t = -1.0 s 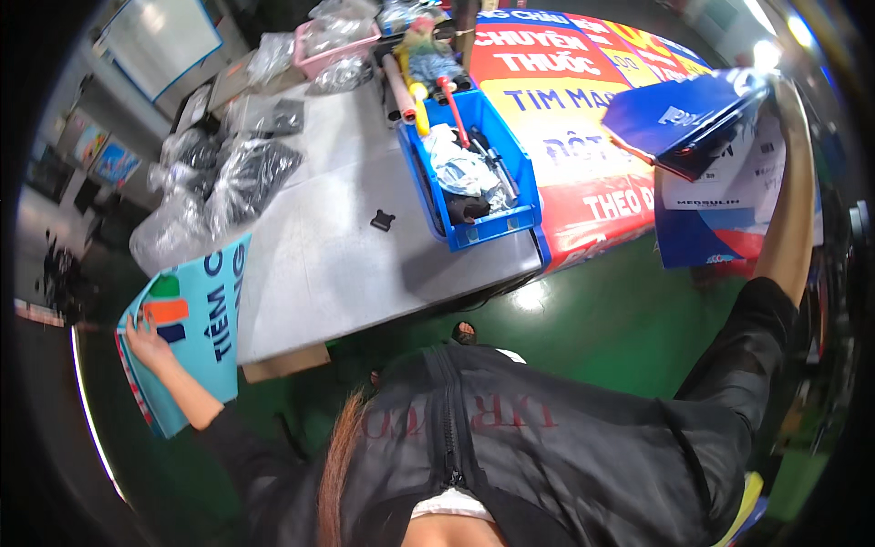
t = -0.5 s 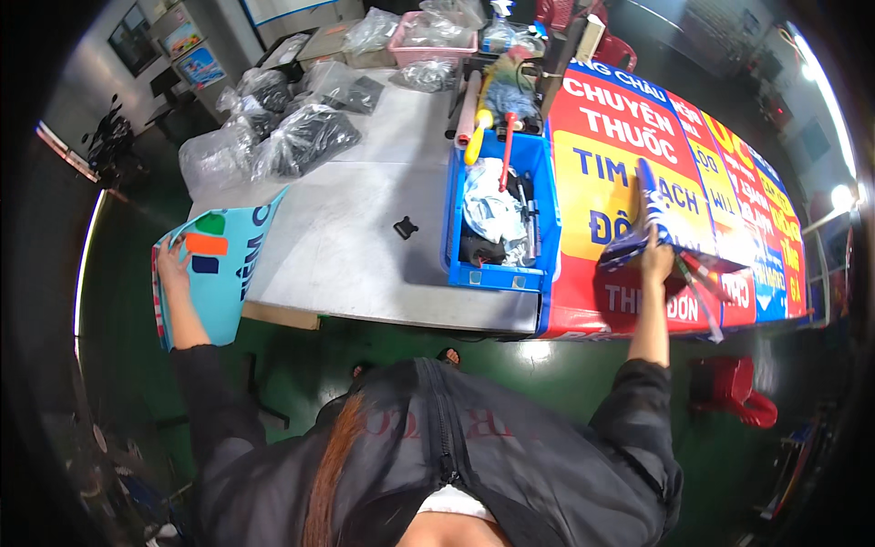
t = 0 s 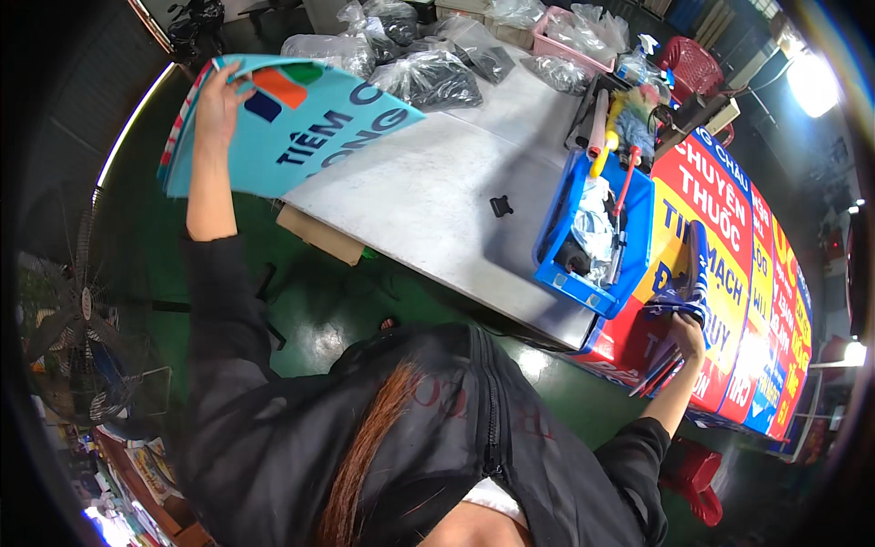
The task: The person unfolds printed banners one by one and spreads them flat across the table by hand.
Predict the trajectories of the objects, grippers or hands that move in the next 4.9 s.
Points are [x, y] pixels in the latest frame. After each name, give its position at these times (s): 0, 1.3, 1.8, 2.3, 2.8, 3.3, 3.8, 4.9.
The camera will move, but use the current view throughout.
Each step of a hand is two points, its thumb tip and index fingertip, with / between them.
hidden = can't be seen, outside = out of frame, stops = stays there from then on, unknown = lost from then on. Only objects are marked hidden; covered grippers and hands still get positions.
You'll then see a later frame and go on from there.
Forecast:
turquoise and pink printed banner: [280, 126] [376, 210] [381, 216] [370, 195] [336, 214] [311, 206] [286, 237] [224, 75]
folded dark blue printed banner: [684, 301] [671, 276] stops
left hand: [232, 66]/[238, 63] [279, 242]/[284, 237] [280, 257]/[274, 243] [314, 160]/[320, 173] [327, 187]/[322, 202] [297, 215]/[308, 237] [291, 197]/[300, 220] unknown
right hand: [677, 312]/[672, 318] [434, 264]/[435, 238] [483, 161]/[490, 155] [412, 236]/[400, 218] [298, 169]/[311, 146] [302, 105]/[311, 98] [238, 190]/[257, 175] outside

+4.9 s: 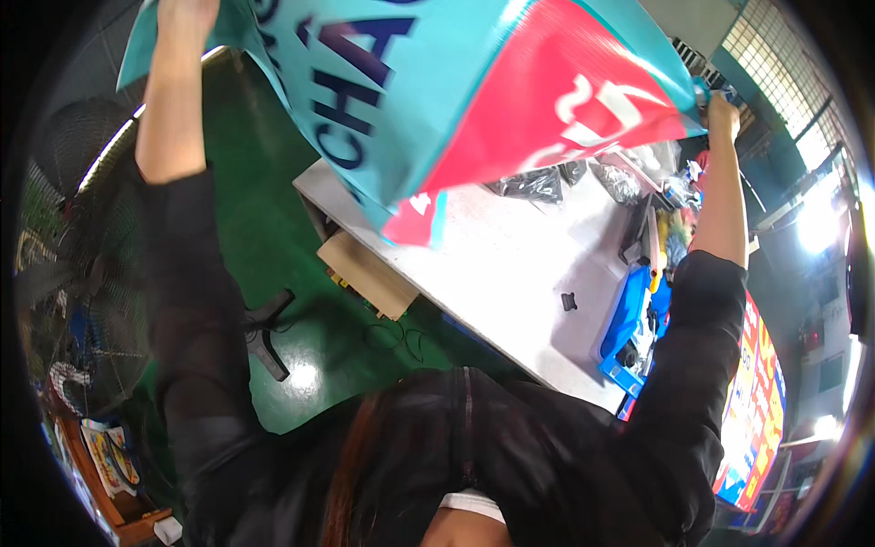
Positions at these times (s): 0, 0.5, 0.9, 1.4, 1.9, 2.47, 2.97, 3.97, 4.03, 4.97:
turquoise and pink printed banner: [437, 96] [517, 135] [488, 188] [501, 214] [513, 239] [482, 192] [563, 148] [515, 197] [518, 198] [600, 175]
left hand: outside outside [310, 31]/outside [321, 155]/[331, 152] outside outside outside [377, 139]/[376, 128] [385, 141]/[384, 128] [598, 99]/[598, 95]
right hand: [717, 92]/[711, 108] [689, 4]/[665, 3] [650, 41]/[672, 49] [713, 158]/[723, 156] [752, 183]/[757, 175] [683, 166]/[687, 171] [754, 94]/[749, 90] [593, 266]/[584, 283] [600, 260]/[586, 274] [702, 167]/[706, 170]

